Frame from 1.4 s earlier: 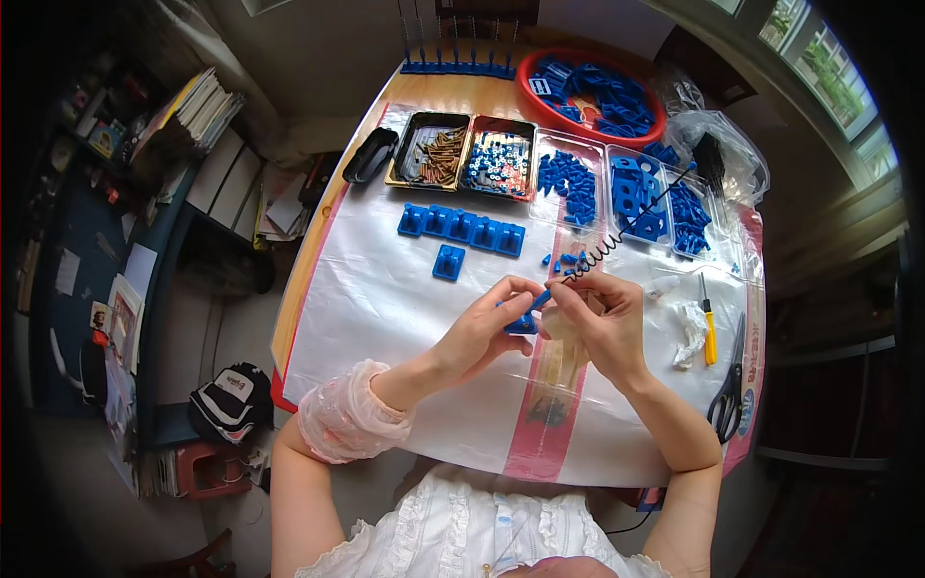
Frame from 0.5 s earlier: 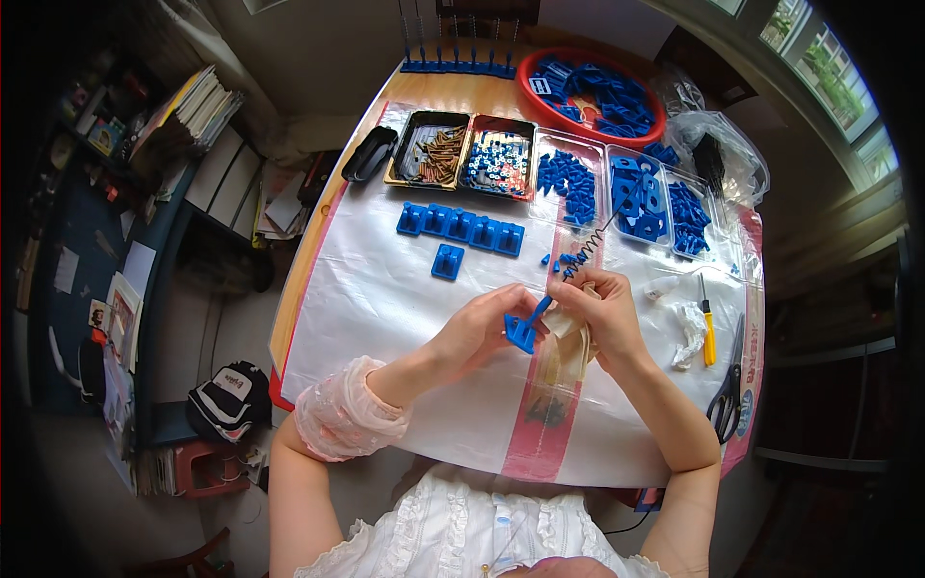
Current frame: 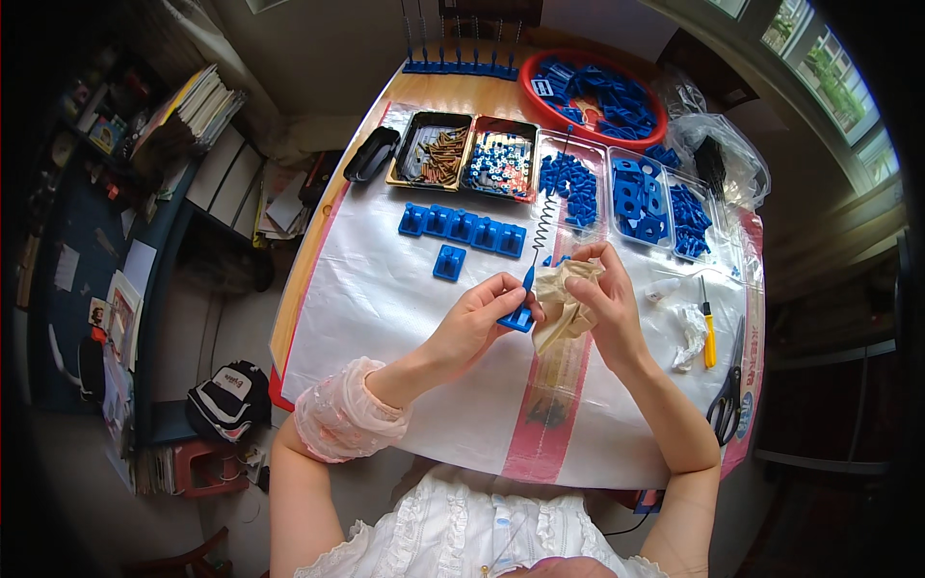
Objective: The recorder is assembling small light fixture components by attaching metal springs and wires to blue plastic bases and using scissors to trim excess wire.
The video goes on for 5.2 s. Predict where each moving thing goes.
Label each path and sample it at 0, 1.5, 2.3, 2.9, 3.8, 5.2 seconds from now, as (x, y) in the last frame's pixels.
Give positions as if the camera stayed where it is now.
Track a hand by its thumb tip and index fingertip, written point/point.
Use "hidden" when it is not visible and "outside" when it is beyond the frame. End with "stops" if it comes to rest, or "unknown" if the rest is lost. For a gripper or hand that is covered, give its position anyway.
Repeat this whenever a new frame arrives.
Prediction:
crumpled beige tissue: (564, 301) (559, 298) (574, 294) (559, 300) (569, 334) (572, 335)
left hand: (519, 289)/(529, 296) (529, 303)/(548, 309) (532, 304)/(546, 322) (532, 309)/(549, 310) (531, 303)/(553, 309) (526, 299)/(545, 308)
right hand: (572, 273)/(575, 261) (538, 295)/(542, 292) (557, 279)/(561, 274) (536, 300)/(545, 293) (541, 296)/(540, 294) (543, 299)/(543, 284)

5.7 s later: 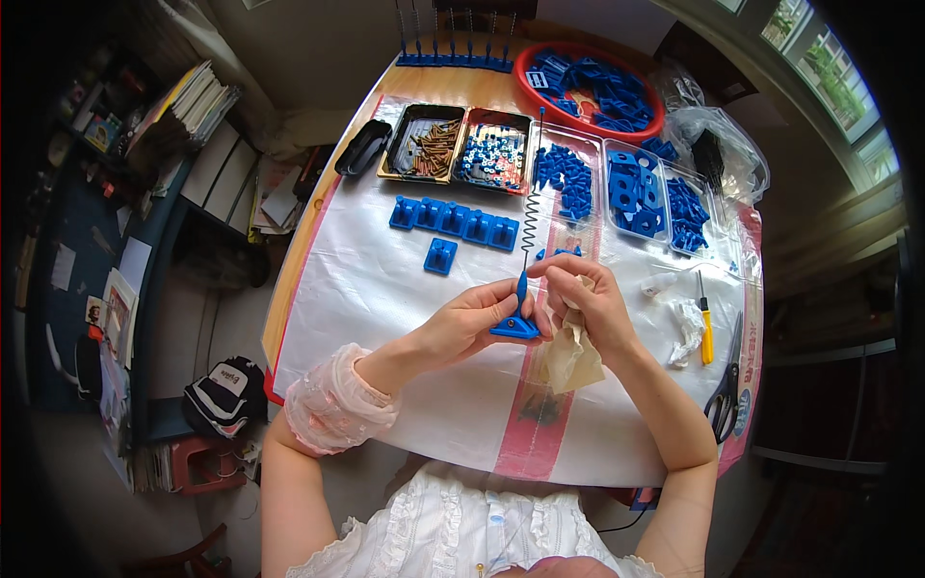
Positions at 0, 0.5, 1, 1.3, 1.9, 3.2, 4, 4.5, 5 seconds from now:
crumpled beige tissue: (569, 344) (564, 336) (563, 345) (563, 345) (560, 342) (692, 379) (720, 279) stops
left hand: (515, 292)/(528, 314) (526, 302)/(539, 327) (517, 295)/(524, 336) (517, 294)/(529, 329) (517, 293)/(527, 334) (515, 300)/(541, 306) (525, 304)/(541, 298) (515, 305)/(525, 308) (518, 311)/(521, 308)
right hand: (551, 278)/(536, 283) (537, 285)/(536, 295) (536, 287)/(529, 296) (534, 284)/(531, 294) (532, 288)/(532, 296) (690, 318)/(682, 309) (754, 249)/(760, 240) (735, 397)/(742, 395) (722, 407)/(735, 409)

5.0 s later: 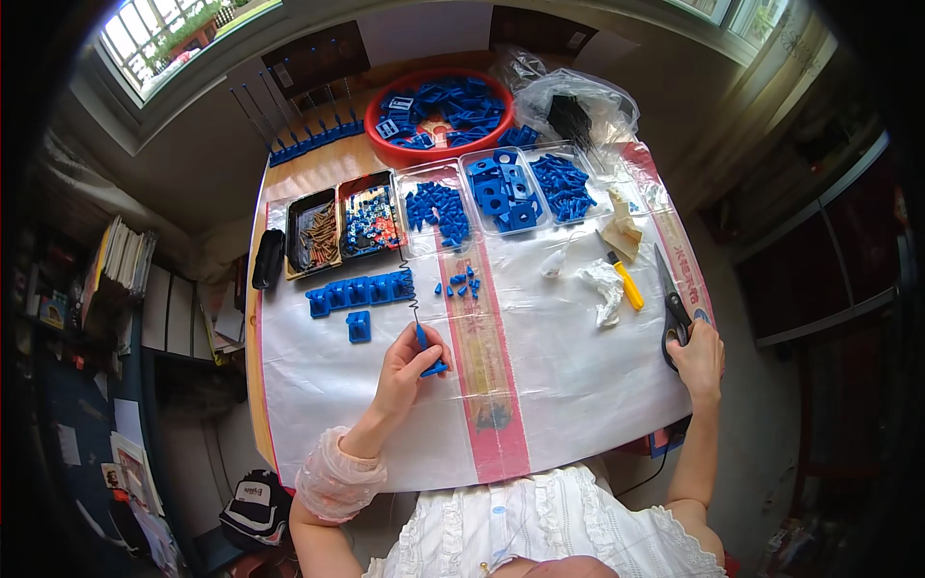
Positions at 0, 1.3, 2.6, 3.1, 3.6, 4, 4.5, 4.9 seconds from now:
black-handled scissors: (675, 309) (501, 315) (486, 328) stops
left hand: (436, 345)/(438, 342) (417, 331)/(429, 321) (427, 338)/(440, 334) stops
right hand: (680, 338)/(694, 334) (530, 325)/(540, 306) (510, 339)/(524, 318) stops

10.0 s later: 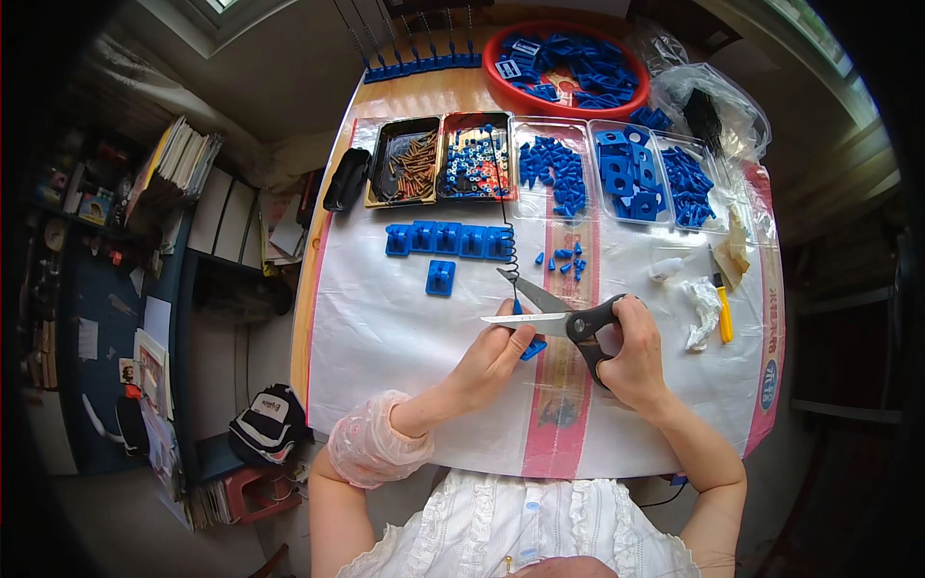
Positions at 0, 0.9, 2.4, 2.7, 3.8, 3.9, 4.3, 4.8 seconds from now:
black-handled scissors: (572, 325) (574, 325) (571, 326) (574, 326) (577, 326) (578, 326) (593, 321) (708, 321)
left hand: (529, 325)/(543, 329) (529, 327)/(543, 326) (530, 328)/(544, 327) (532, 326)/(548, 325) (545, 341)/(548, 340) (543, 342)/(545, 341) (524, 330)/(520, 326) (489, 288)/(511, 325)
right hand: (599, 339)/(613, 320) (599, 339)/(613, 320) (598, 338)/(614, 321) (599, 338)/(614, 323) (599, 339)/(614, 323) (597, 339)/(615, 322) (612, 334)/(633, 316) (688, 330)/(712, 309)

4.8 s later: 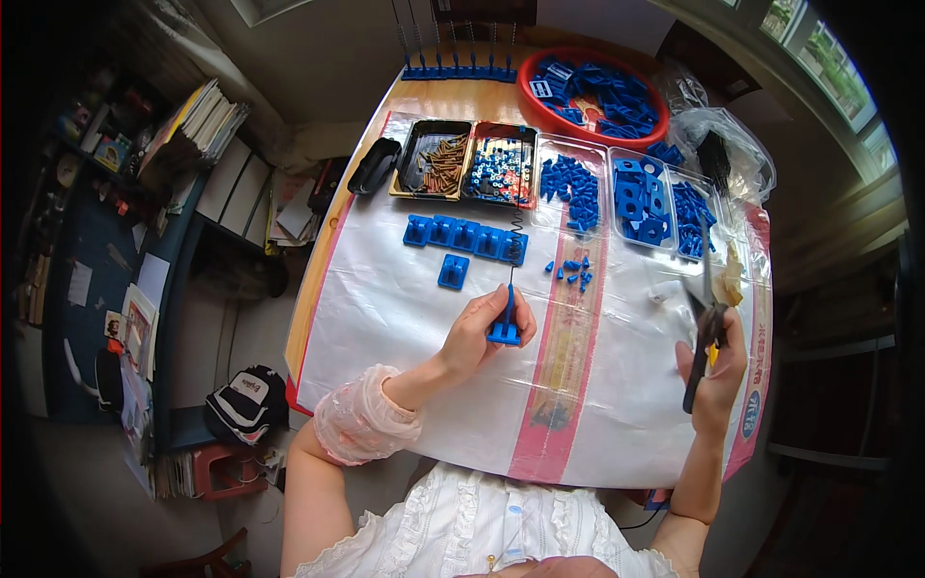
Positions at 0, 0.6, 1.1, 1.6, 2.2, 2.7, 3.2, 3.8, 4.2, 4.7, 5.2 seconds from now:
blue plastic base with coiled black wire: (510, 298) (511, 299) (512, 293) (515, 290) (524, 298) (510, 316) (518, 319) (524, 324) (519, 327) (547, 303) (566, 288)
crumpled beige tissue: (728, 279) (728, 279) (728, 279) (728, 279) (790, 278) (550, 299) (527, 316) (530, 309) (513, 322) (561, 301) (573, 300)
black-handled scissors: (708, 321) (786, 357) (757, 345) (750, 350) stops
left hand: (503, 285)/(519, 323) (508, 291)/(525, 325) (510, 296)/(536, 312) (510, 292)/(538, 312) (529, 317)/(555, 307) (518, 351)/(555, 339) (527, 353)/(552, 333) (537, 351)/(555, 322) (538, 357)/(551, 314) (535, 329)/(524, 283) (531, 325)/(533, 286)
right hand: (682, 346)/(706, 328) (773, 377)/(785, 383) (746, 370)/(759, 374) (753, 331)/(763, 315) (780, 303)/(785, 286) (561, 333)/(554, 315) (547, 337)/(543, 329) (535, 312)/(536, 308) (525, 337)/(527, 332) (549, 297)/(566, 295) (563, 288)/(580, 291)

